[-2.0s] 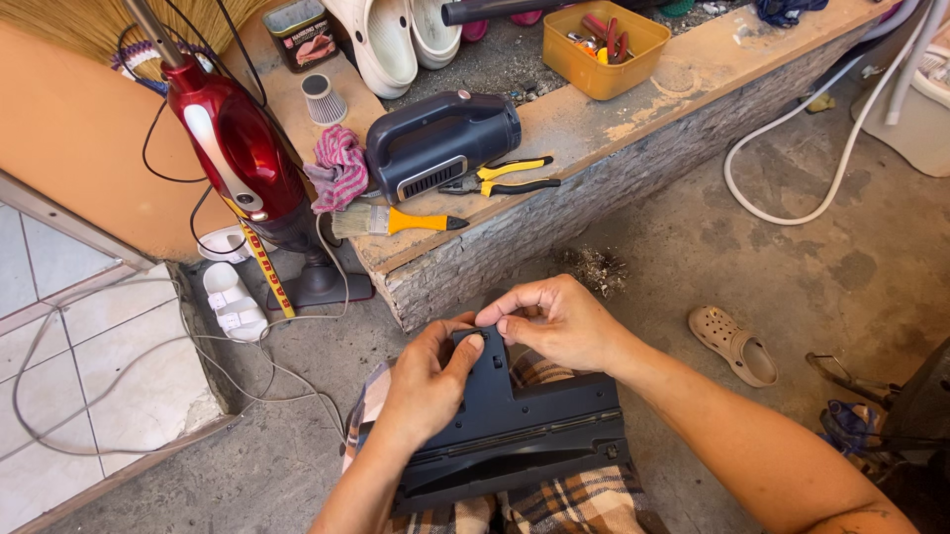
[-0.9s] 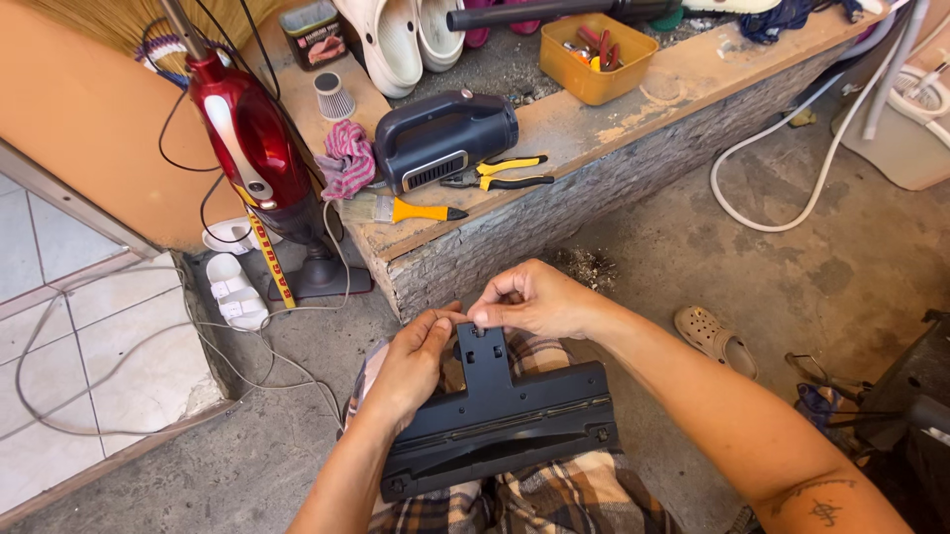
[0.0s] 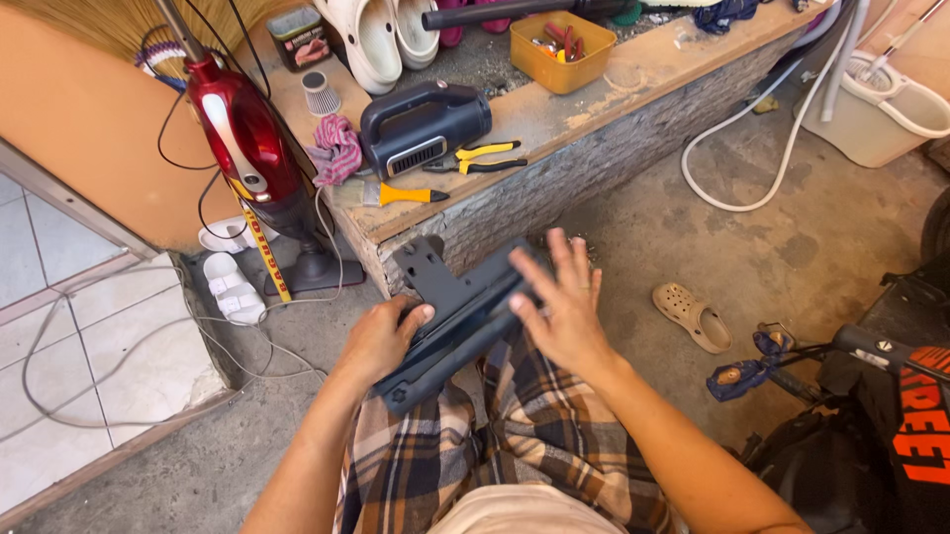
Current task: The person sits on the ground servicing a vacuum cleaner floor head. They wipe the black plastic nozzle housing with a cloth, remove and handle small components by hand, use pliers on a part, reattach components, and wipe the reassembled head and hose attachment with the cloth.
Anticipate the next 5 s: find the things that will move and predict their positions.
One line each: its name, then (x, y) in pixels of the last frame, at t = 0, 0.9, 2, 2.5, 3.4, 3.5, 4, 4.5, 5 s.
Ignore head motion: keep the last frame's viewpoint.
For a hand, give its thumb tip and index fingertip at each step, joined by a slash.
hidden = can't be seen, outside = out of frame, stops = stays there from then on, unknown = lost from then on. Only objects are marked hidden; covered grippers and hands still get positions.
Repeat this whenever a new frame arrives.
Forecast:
black vacuum floor head: (457, 316) (259, 217) (265, 195) (278, 218) (260, 210) (254, 208) (251, 209) (255, 215) (269, 205)
pink striped cloth: (335, 148) (308, 137) (174, 187) (104, 61) (239, 177) (171, 115) (196, 191) (206, 25) (163, 37)
left hand: (432, 309)/(417, 308) (274, 243)/(275, 230) (289, 251)/(296, 252) (271, 247)/(278, 249) (258, 243)/(276, 250) (260, 245)/(272, 246) (253, 245)/(262, 249) (250, 244)/(263, 249) (262, 238)/(273, 243)
right hand: (509, 303)/(512, 257) (327, 161)/(312, 100) (261, 216)/(232, 203) (237, 126)/(206, 90) (352, 172)/(345, 171) (329, 126)/(327, 121) (311, 263)/(283, 231) (310, 101)/(300, 54) (437, 222)/(416, 208)

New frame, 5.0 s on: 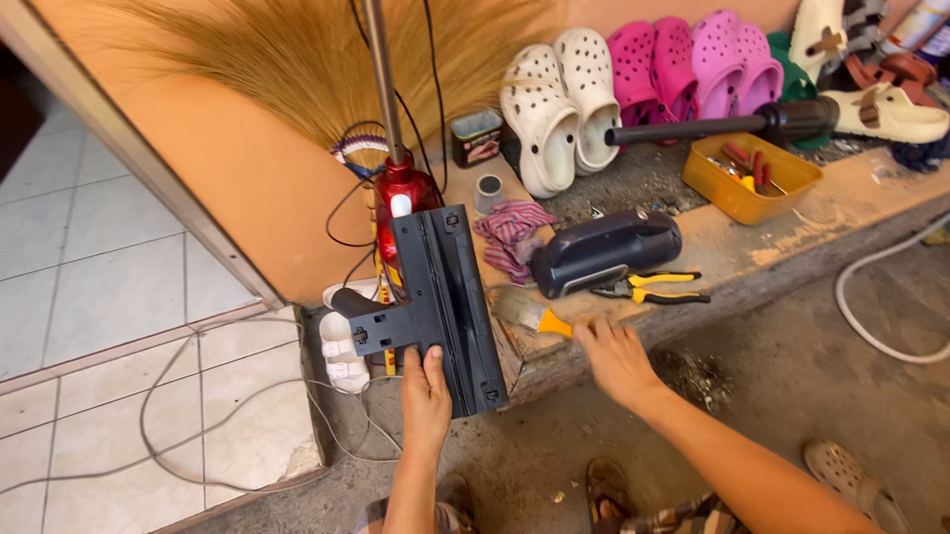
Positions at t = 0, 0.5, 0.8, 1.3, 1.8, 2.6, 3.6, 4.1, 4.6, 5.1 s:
black vacuum floor head: (442, 313) (444, 311) (438, 302) (429, 304) (418, 297) (432, 309) (410, 299) (420, 293) (433, 312) (427, 303)
yellow-handled paintbrush: (548, 320) (536, 247) (495, 341) (451, 257) (454, 345) (482, 269) (478, 390) (477, 383) (472, 328) (501, 276)
left hand: (435, 350)/(436, 349) (432, 344)/(430, 343) (432, 343)/(427, 349) (431, 342)/(426, 355) (430, 340)/(418, 348) (438, 346)/(421, 347) (421, 344)/(407, 332) (427, 346)/(419, 348) (434, 351)/(429, 355) (426, 349)/(423, 362)
right hand: (599, 347)/(580, 329) (597, 263)/(579, 251) (504, 307)/(506, 324) (486, 258)/(496, 285) (464, 336)/(478, 351) (521, 284)/(512, 298) (500, 416)/(522, 427) (489, 389)/(509, 406) (505, 378)/(497, 372) (520, 319)/(535, 334)

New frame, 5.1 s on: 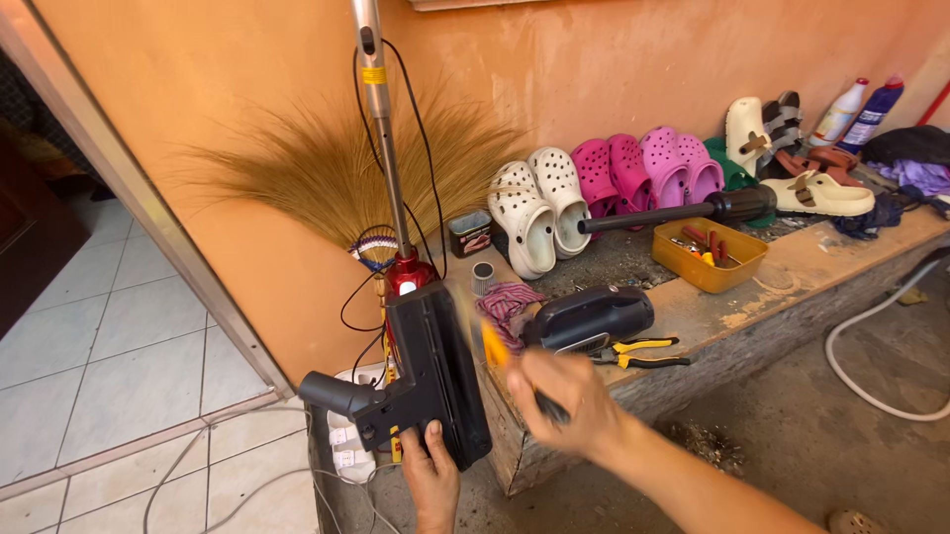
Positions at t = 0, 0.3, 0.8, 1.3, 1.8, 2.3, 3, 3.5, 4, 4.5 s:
black vacuum floor head: (433, 380) (419, 375) (441, 375) (388, 377) (389, 399) (387, 406) (394, 392) (473, 431) (547, 477) (578, 465)
pink striped cloth: (508, 307) (508, 307) (508, 307) (508, 307) (508, 307) (508, 307) (478, 291) (476, 327) (692, 447) outside
yellow-handled paintbrush: (493, 344) (504, 329) (493, 360) (531, 417) (524, 378) (542, 388) (541, 380) stops
left hand: (433, 423)/(430, 437) (423, 422)/(422, 435) (440, 415)/(435, 422) (383, 416)/(404, 414) (346, 448)/(425, 408) (348, 458)/(425, 414) (358, 442)/(427, 406) (432, 430)/(511, 434) (546, 473)/(556, 460) (603, 495)/(549, 440)
right hand: (507, 374)/(521, 388) (545, 363)/(541, 358) (518, 373)/(520, 387) (551, 422)/(551, 429) (539, 435)/(535, 401) (578, 401)/(560, 383) (500, 314)/(500, 292) (481, 368)/(472, 333) (570, 344)/(566, 307) (588, 467)/(571, 379)

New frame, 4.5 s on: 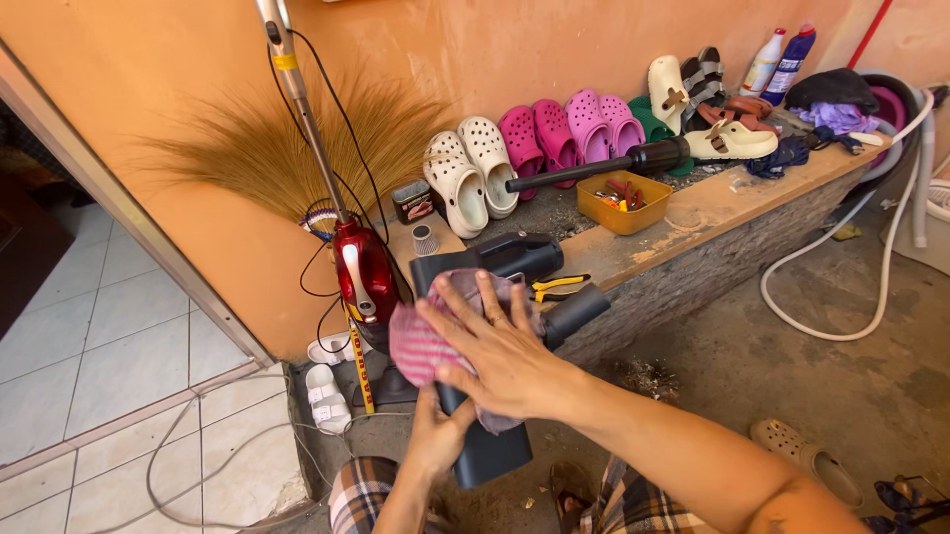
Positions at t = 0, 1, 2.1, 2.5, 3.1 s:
black vacuum floor head: (469, 371) (488, 393) (448, 353) (417, 358) (418, 351)
pink striped cloth: (445, 334) (472, 295) (505, 421) (464, 449) (492, 323)
left hand: (484, 389)/(449, 355) (501, 417)/(462, 368) (434, 384)/(443, 359) (382, 380)/(405, 368) (400, 369)/(417, 351)
right hand: (447, 356)/(436, 289) (449, 265)/(442, 256) (479, 403)/(458, 355) (449, 460)/(424, 410) (470, 382)/(479, 321)

